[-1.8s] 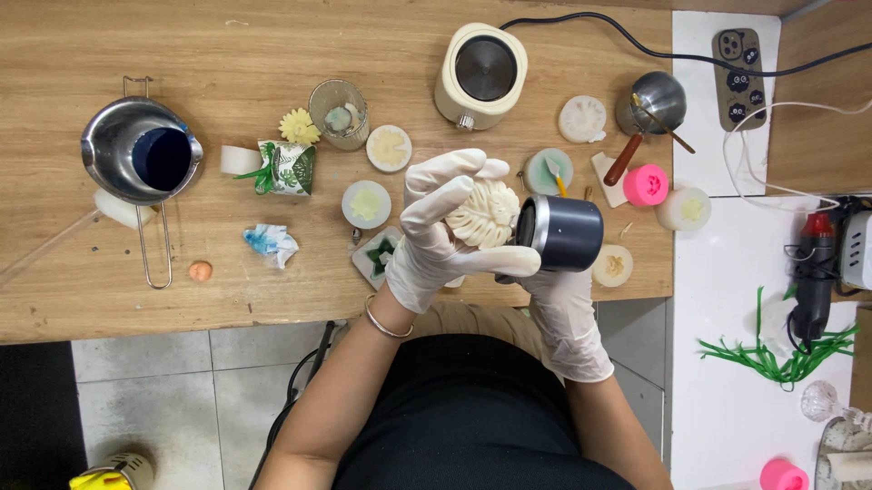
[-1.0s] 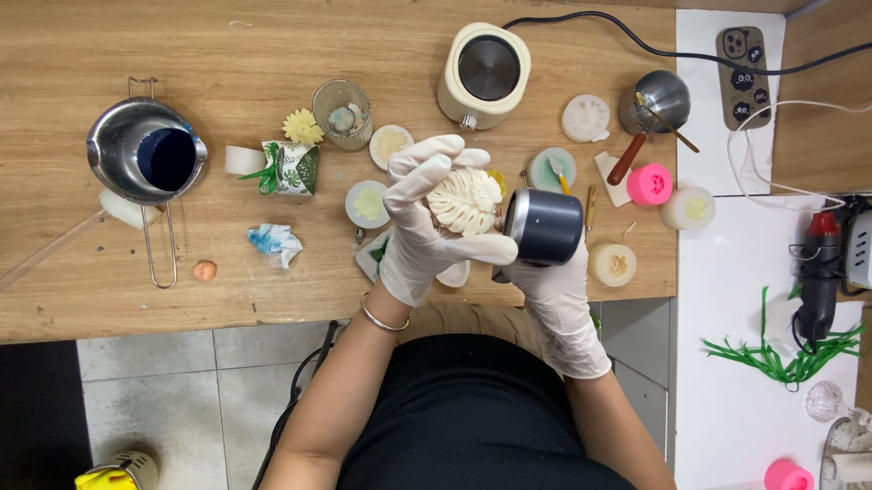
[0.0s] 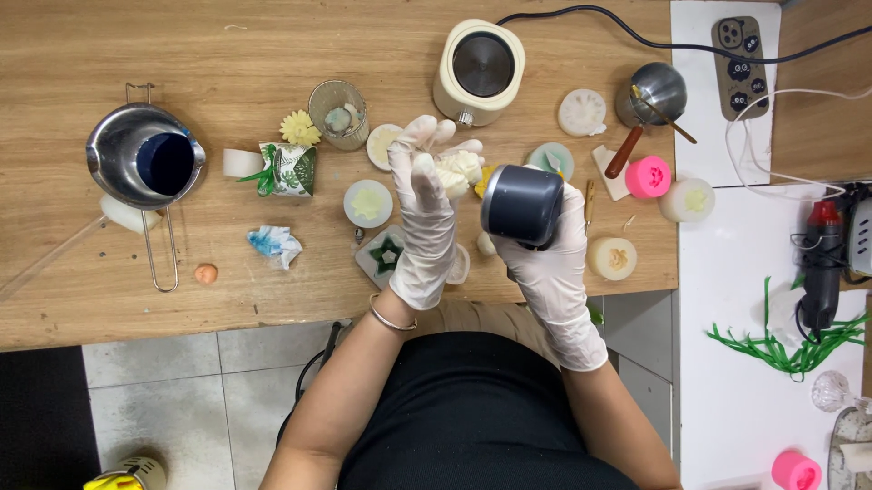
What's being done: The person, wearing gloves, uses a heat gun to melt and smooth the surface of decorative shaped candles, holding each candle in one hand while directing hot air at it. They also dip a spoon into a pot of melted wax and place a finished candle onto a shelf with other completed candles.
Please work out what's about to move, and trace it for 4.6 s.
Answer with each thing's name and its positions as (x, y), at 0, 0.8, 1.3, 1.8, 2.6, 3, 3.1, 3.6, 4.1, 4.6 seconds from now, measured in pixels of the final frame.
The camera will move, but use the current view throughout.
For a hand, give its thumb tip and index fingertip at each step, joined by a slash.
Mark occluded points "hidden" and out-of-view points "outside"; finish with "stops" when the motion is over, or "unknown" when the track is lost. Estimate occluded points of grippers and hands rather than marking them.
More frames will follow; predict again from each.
cream leaf-shaped candle: (459, 171) (468, 178) (488, 195) (483, 189) (474, 253) (537, 279) (546, 282) (559, 300) (557, 297) (566, 296)
dark blue handheld heat gun: (522, 206) (517, 212) (540, 234) (541, 239) (542, 264) (603, 281) (611, 280) (617, 280) (610, 281) (624, 279)
left hand: (417, 167)/(428, 123) (433, 151)/(450, 145) (462, 163)/(484, 172) (459, 176)/(488, 174) (473, 254)/(476, 223) (548, 293)/(537, 246) (561, 303)/(547, 251) (581, 324)/(558, 263) (583, 317)/(556, 272) (591, 317)/(568, 262)
right hand: (489, 225)/(531, 186) (492, 234)/(533, 190) (505, 247)/(553, 218) (504, 259)/(549, 230) (514, 291)/(545, 242) (586, 312)/(602, 254) (596, 314)/(611, 256) (616, 315)/(607, 257) (605, 315)/(601, 256) (618, 313)/(616, 253)

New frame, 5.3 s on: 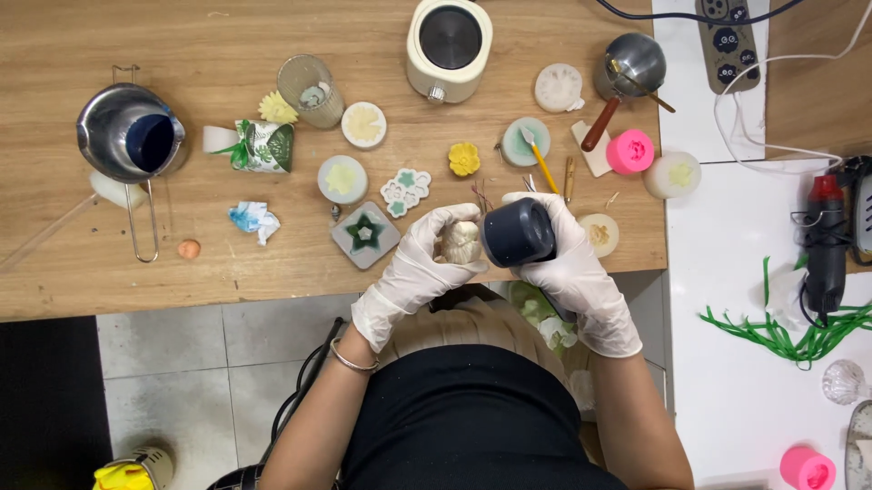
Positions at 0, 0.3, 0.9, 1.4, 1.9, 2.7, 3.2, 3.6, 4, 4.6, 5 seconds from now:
cream leaf-shaped candle: (461, 242) (434, 237) (376, 193) (361, 184) (364, 188) (367, 188) (376, 190) (376, 191) (384, 203) (396, 221) (384, 229)
dark blue handheld heat gun: (518, 233) (490, 228) (438, 184) (415, 181) (412, 181) (416, 175) (426, 178) (428, 181) (456, 189) (470, 194) (451, 189)
left hand: (484, 267)/(475, 212) (454, 265)/(449, 206) (396, 225)/(392, 163) (380, 217)/(383, 156) (382, 224)/(387, 163) (378, 219)/(389, 161) (390, 225)/(398, 164) (393, 226)/(399, 165) (408, 232)/(405, 180) (353, 165)/(421, 193) (325, 179)/(393, 191)
right hand: (512, 265)/(515, 201) (478, 264)/(486, 199) (420, 222)/(436, 155) (397, 214)/(415, 147) (394, 213)/(412, 146) (397, 217)/(413, 148) (405, 218)/(424, 150) (407, 219)/(425, 152) (437, 230)/(459, 170) (464, 230)/(462, 197) (449, 228)/(444, 178)

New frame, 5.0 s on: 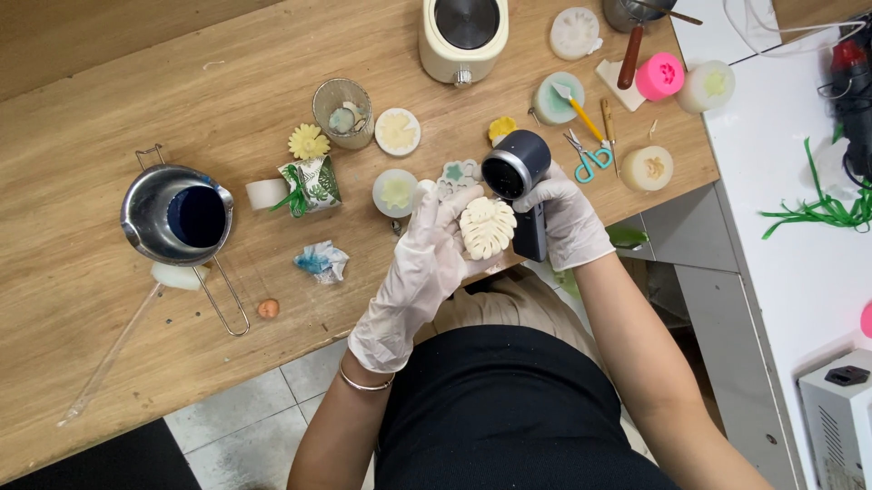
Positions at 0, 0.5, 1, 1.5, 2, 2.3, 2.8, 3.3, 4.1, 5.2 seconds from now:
cream leaf-shaped candle: (486, 227) (476, 232) (488, 246) (525, 230) (528, 217) (523, 218) (525, 218) (517, 211) (519, 222) (548, 230)
dark blue handheld heat gun: (518, 169) (508, 172) (524, 181) (574, 160) (559, 142) (547, 140) (544, 147) (560, 139) (554, 154) (576, 150)
left hand: (422, 194)/(476, 188) (415, 199)/(475, 192) (445, 207)/(496, 207) (479, 189)/(529, 189) (474, 176)/(525, 183) (470, 180)/(516, 188) (489, 185)/(512, 184) (490, 184)/(513, 174) (499, 196)/(521, 192) (552, 230)/(559, 215)
right hand: (529, 208)/(503, 160) (524, 211)/(489, 148) (546, 222)/(501, 157) (597, 196)/(543, 129) (587, 177)/(527, 119) (580, 171)/(513, 121) (578, 175)/(511, 125) (586, 179)/(524, 111) (579, 189)/(523, 121) (597, 180)/(544, 110)

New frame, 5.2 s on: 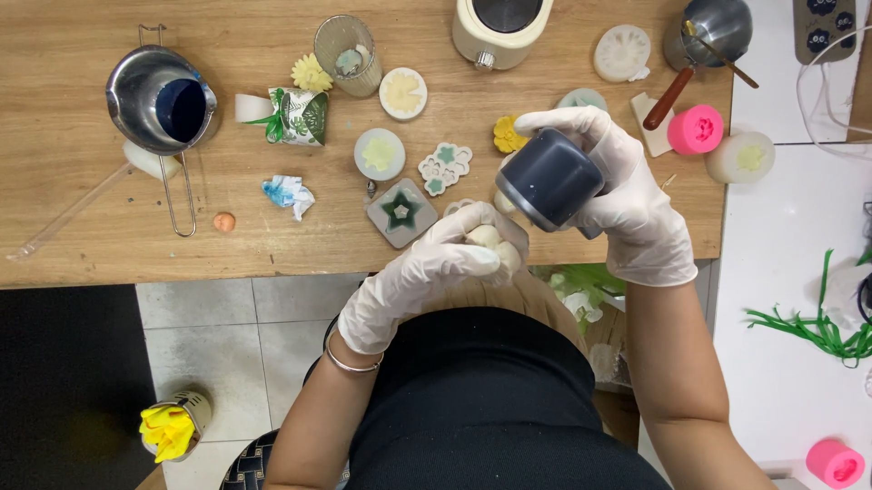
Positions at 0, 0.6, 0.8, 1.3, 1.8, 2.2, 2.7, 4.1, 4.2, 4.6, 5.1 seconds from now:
cream leaf-shaped candle: (492, 252) (492, 256) (496, 256) (492, 250) (480, 214) (471, 207) (451, 198) (391, 169) (386, 170) (379, 164) (376, 163)
dark blue handheld heat gun: (550, 181) (558, 221) (561, 221) (558, 222) (579, 164) (552, 167) (546, 174) (465, 194) (464, 187) (469, 179) (467, 180)
left hand: (491, 253)/(512, 240) (511, 293)/(532, 225) (513, 293)/(530, 225) (510, 295)/(530, 221) (499, 244)/(487, 171) (491, 227)/(482, 160) (462, 219)/(466, 170) (352, 169)/(395, 156) (350, 169)/(394, 157) (345, 170)/(390, 152) (351, 168)/(395, 142)
right hand: (562, 219)/(532, 129) (551, 248)/(535, 163) (559, 251)/(538, 171) (558, 253)/(536, 175) (562, 213)/(584, 108) (547, 217)/(564, 116) (541, 211)/(524, 169) (436, 231)/(480, 163) (436, 225)/(481, 159) (439, 219)/(483, 148) (439, 221)/(477, 148)

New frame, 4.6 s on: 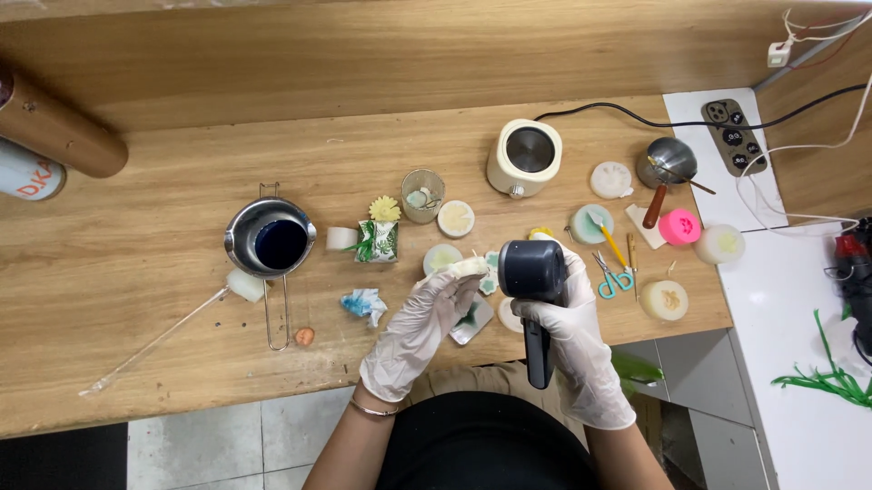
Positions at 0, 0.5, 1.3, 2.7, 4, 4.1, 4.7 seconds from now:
right hand: (515, 308)/(539, 250) (516, 308)/(533, 251) (520, 307)/(538, 248) (509, 306)/(530, 251) stops

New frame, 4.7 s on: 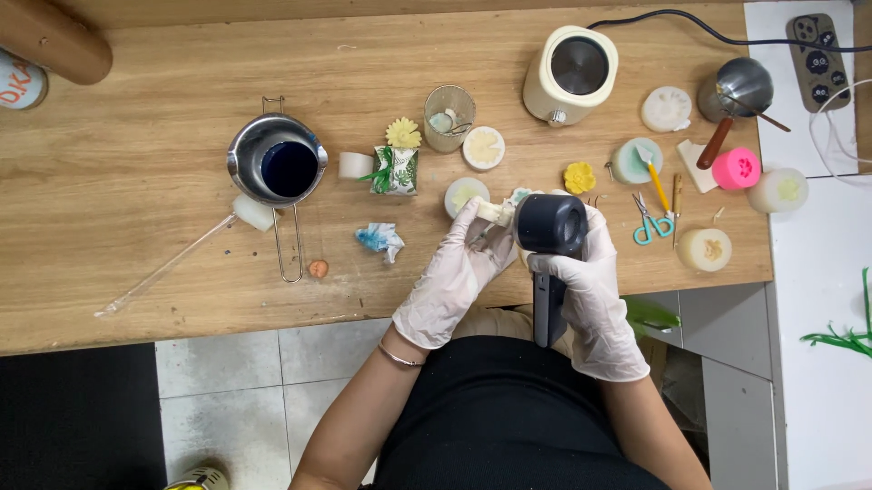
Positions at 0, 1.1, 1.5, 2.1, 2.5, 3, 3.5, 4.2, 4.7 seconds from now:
cream leaf-shaped candle: (495, 212) (495, 213) (495, 214) (492, 214) (491, 215) (492, 217) (493, 214) (541, 219) (586, 234)
dark blue handheld heat gun: (550, 229) (555, 223) (552, 226) (548, 229) (549, 231) (549, 232) (548, 238) (619, 269) (658, 274)
left hand: (471, 207)/(494, 207) (472, 207)/(491, 205) (474, 207)/(494, 205) (472, 206)/(492, 204) (469, 207)/(489, 207) (471, 210)/(490, 207) (472, 208)/(493, 207) (541, 235)/(535, 199) (554, 211)/(574, 210)
right hand: (532, 263)/(559, 204) (536, 259)/(564, 203) (535, 260)/(559, 206) (535, 263)/(556, 211) (535, 263)/(554, 211) (533, 265)/(553, 214) (534, 272)/(556, 217) (608, 297)/(601, 254) (655, 298)/(634, 260)

